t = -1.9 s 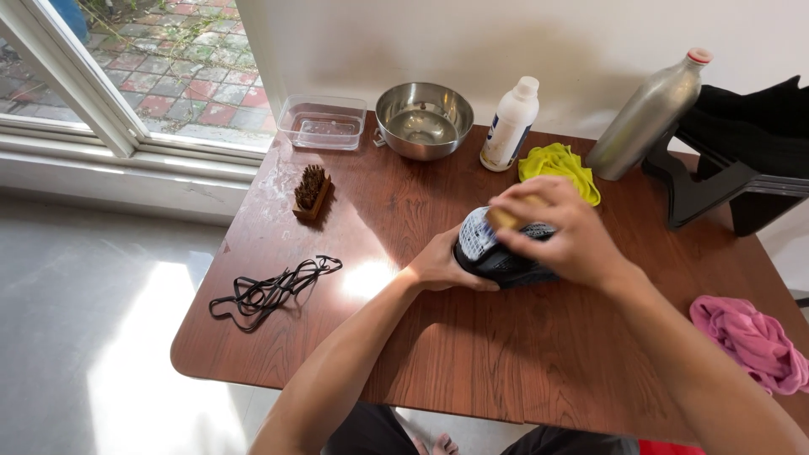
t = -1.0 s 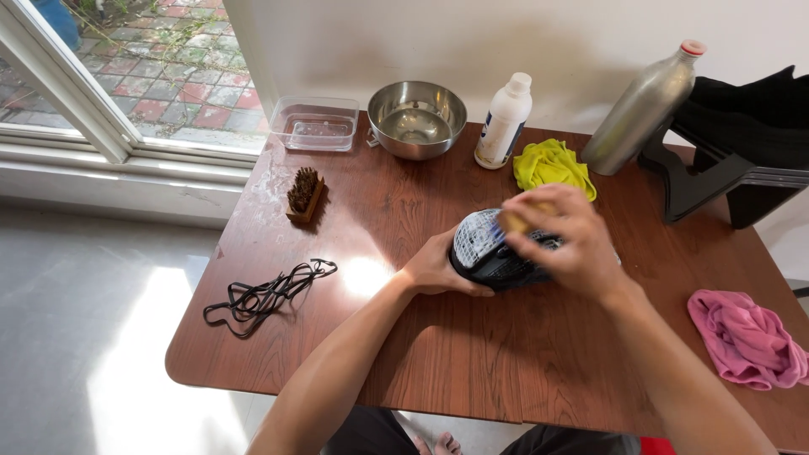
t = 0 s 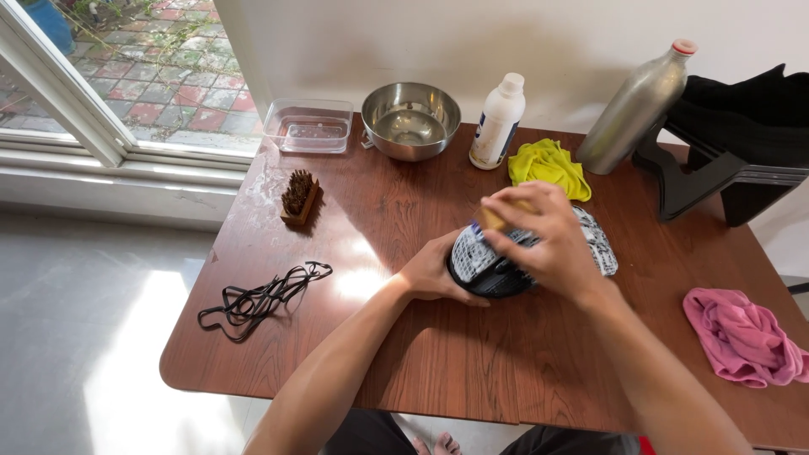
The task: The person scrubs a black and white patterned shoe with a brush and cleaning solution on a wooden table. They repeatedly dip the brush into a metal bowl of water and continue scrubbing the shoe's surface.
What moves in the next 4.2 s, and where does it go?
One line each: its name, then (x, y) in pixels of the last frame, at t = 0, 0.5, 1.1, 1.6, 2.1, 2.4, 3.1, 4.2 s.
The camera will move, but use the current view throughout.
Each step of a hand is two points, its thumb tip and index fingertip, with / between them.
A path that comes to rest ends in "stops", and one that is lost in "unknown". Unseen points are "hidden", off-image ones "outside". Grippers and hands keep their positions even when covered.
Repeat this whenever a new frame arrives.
wooden brush with blue bristles: (506, 215) (482, 204) (453, 239) (461, 221) (456, 232) (459, 217) (517, 226) (488, 206)
right hand: (487, 232)/(488, 202) (465, 236)/(455, 214) (448, 270)/(428, 251) (452, 259)/(429, 239) (451, 271)/(425, 252) (450, 261)/(425, 238) (494, 248)/(494, 218) (462, 234)/(459, 207)

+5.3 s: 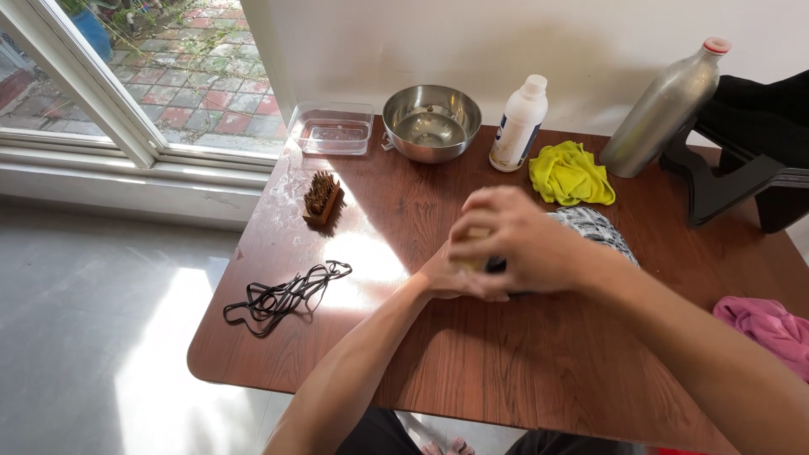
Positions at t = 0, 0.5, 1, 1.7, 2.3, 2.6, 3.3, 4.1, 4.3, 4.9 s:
black shoe with soapy patterned sole: (554, 250) (537, 250) (540, 247) (542, 246) (548, 250) stops
wooden brush with blue bristles: (478, 243) (474, 211) (497, 201) (541, 210) (562, 206) (544, 221) (499, 228) (546, 199) (585, 204) (560, 214)
left hand: (503, 295)/(501, 245) (501, 291)/(506, 237) (506, 290)/(502, 236) (500, 294)/(502, 235) (501, 299)/(505, 231) (502, 302)/(509, 229) (502, 305)/(505, 241) (501, 300)/(504, 231) (503, 300)/(505, 228) (507, 301)/(508, 235)
right hand: (465, 276)/(446, 256) (462, 252)/(444, 233) (479, 232)/(470, 208) (521, 230)/(523, 197) (544, 222)/(565, 186) (520, 244)/(526, 202) (484, 262)/(474, 229) (526, 219)/(532, 185) (561, 215)/(578, 186) (536, 232)/(547, 198)

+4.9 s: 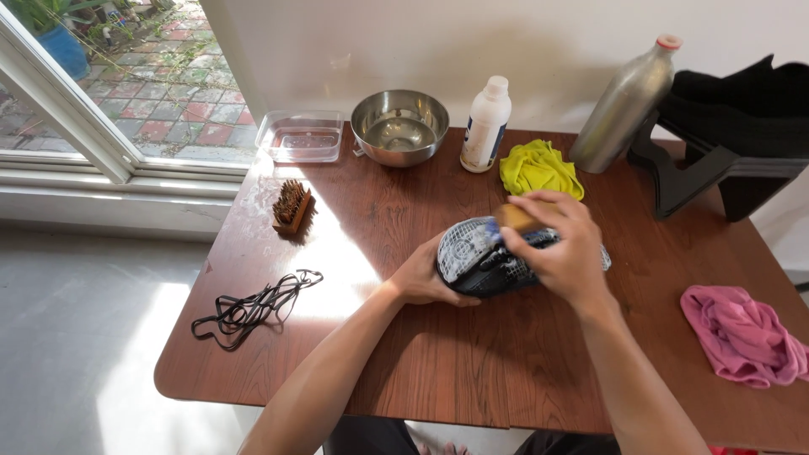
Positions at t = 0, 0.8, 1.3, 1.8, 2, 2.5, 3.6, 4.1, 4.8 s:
wooden brush with blue bristles: (523, 217) (445, 224) (431, 225) (442, 240) (519, 217) (536, 249) (518, 268) (523, 266) (528, 272)
right hand: (501, 237)/(510, 202) (438, 268)/(426, 240) (432, 273)/(414, 248) (444, 283)/(425, 255) (498, 252)/(496, 209) (511, 276)/(521, 239) (493, 296)/(501, 262) (499, 292)/(507, 257) (503, 294)/(510, 267)

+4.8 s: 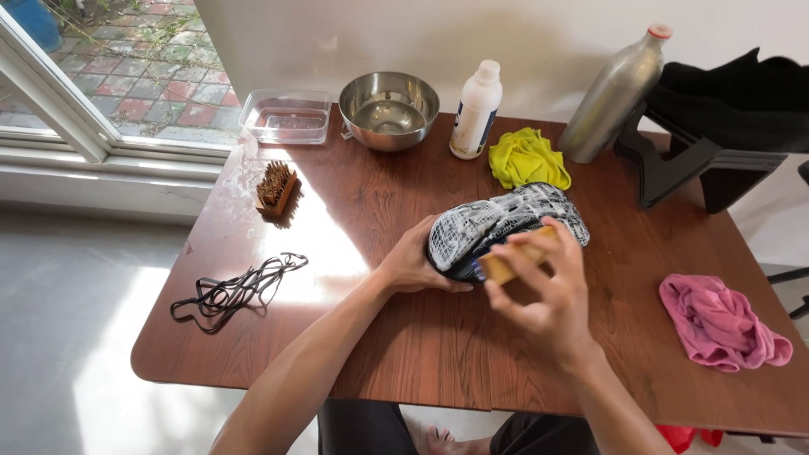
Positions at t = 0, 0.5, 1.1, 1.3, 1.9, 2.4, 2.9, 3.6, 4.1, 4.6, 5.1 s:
wooden brush with blue bristles: (516, 257) (503, 266) (527, 253) (503, 268) (515, 265) (492, 267) (502, 259) (499, 260) (533, 231) (543, 220) (538, 260)
right hand: (490, 279)/(498, 251) (480, 292)/(487, 262) (499, 275)/(508, 249) (478, 292)/(484, 266) (480, 296)/(490, 265) (463, 293)/(462, 270) (477, 286)/(484, 262) (476, 290)/(480, 262) (512, 248)/(523, 220) (527, 235)/(543, 201) (524, 277)/(535, 237)

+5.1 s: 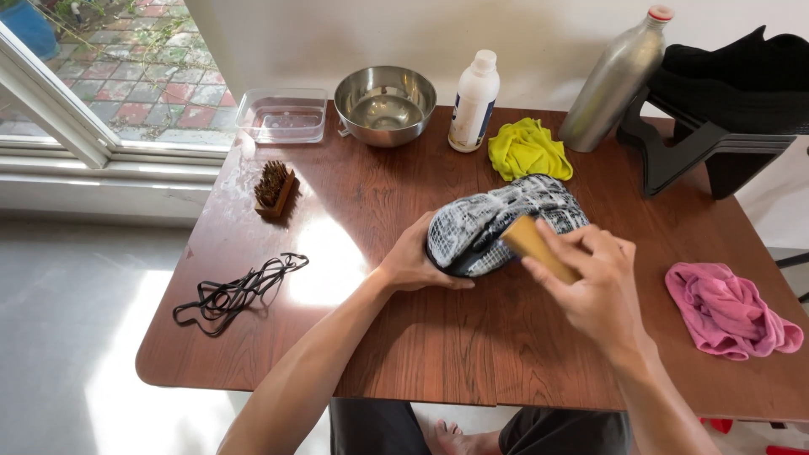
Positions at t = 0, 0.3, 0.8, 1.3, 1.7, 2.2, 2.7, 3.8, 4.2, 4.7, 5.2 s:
wooden brush with blue bristles: (540, 250) (503, 284) (540, 231) (545, 212) (551, 195) (550, 205) (503, 239) (539, 221) (491, 267) (494, 272) (483, 277)
right hand: (526, 268)/(536, 227) (497, 299)/(506, 255) (526, 248)/(537, 210) (534, 229)/(539, 194) (544, 208)/(548, 180) (545, 219)/(544, 196) (510, 249)/(500, 231) (530, 240)/(527, 216) (484, 284)/(478, 254) (485, 294)/(476, 264) (479, 295)/(470, 267)

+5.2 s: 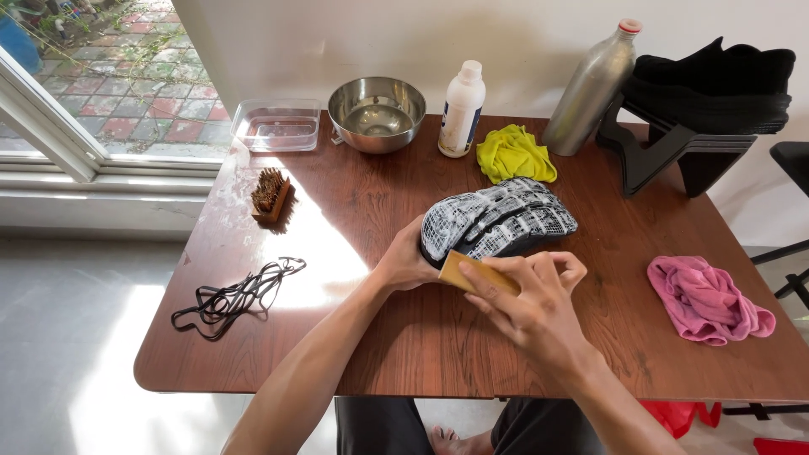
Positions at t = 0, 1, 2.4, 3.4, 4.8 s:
black shoe with soapy patterned sole: (494, 222) (493, 224) (491, 228) (496, 226) (492, 240)
wooden brush with blue bristles: (479, 277) (522, 242) (535, 226) (488, 255) (492, 223)
left hand: (468, 282)/(455, 220) (470, 280)/(455, 219) (462, 288)/(453, 213) (456, 287)/(452, 213) (456, 296)/(457, 214)
right hand: (475, 295)/(467, 267) (514, 260)/(516, 229) (523, 244)/(526, 217) (485, 276)/(485, 246) (480, 237)/(486, 202)

